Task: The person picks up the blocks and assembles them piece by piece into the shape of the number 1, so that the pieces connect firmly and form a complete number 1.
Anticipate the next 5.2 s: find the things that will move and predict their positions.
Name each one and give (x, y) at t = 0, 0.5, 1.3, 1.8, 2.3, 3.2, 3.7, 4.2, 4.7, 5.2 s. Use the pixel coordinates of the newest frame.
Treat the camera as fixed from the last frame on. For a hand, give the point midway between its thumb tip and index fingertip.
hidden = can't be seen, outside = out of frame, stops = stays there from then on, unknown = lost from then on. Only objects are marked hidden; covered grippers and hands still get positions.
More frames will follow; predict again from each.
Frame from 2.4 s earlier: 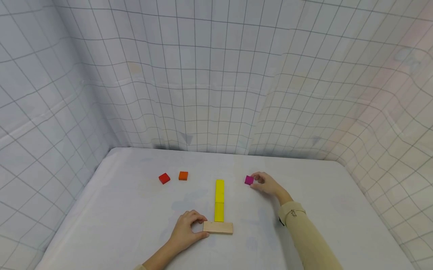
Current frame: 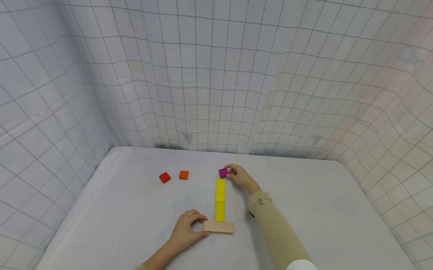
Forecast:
left hand: (202, 227) (202, 227) (202, 227) (202, 227) (202, 227) (193, 212) (169, 187) (155, 176) (154, 176) (157, 178)

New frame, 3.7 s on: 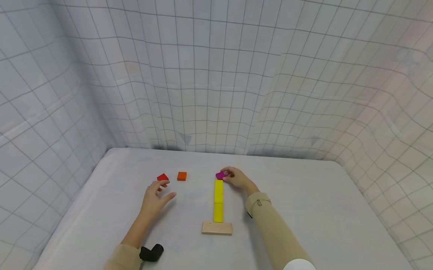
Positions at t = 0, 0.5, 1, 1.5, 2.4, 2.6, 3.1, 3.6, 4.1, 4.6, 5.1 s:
red square block: (162, 178) (162, 178) (162, 178) (162, 178) (162, 179) (162, 178) (162, 177) (164, 175) (181, 173) (193, 172) (204, 174)
left hand: (167, 188) (153, 178) (152, 177) (155, 179) (155, 179) unknown

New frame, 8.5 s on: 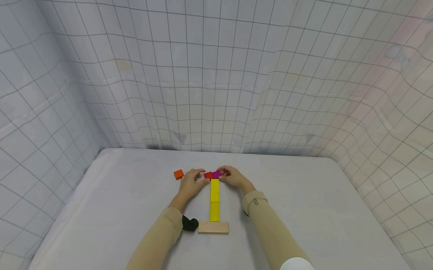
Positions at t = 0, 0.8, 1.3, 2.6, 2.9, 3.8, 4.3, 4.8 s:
orange square block: (179, 174) (179, 174) (179, 174) (179, 174) (179, 174) (179, 174) (180, 172) (189, 174)
left hand: (201, 175) (187, 172) (177, 172) (171, 174) (171, 175) (171, 175) (173, 173) (182, 175)

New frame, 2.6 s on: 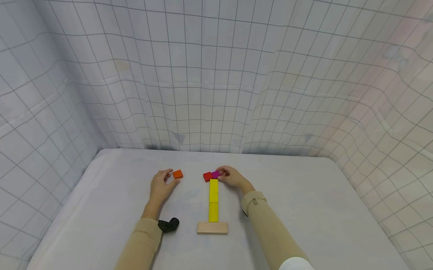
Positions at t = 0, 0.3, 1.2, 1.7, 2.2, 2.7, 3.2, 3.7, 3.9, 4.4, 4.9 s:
orange square block: (178, 175) (178, 174) (177, 174) (179, 172) (188, 174) (196, 178) (201, 181) (201, 181) (201, 181) (201, 180) hidden
left hand: (170, 175) (170, 175) (170, 175) (172, 174) (181, 175) (189, 179) (193, 181) stops

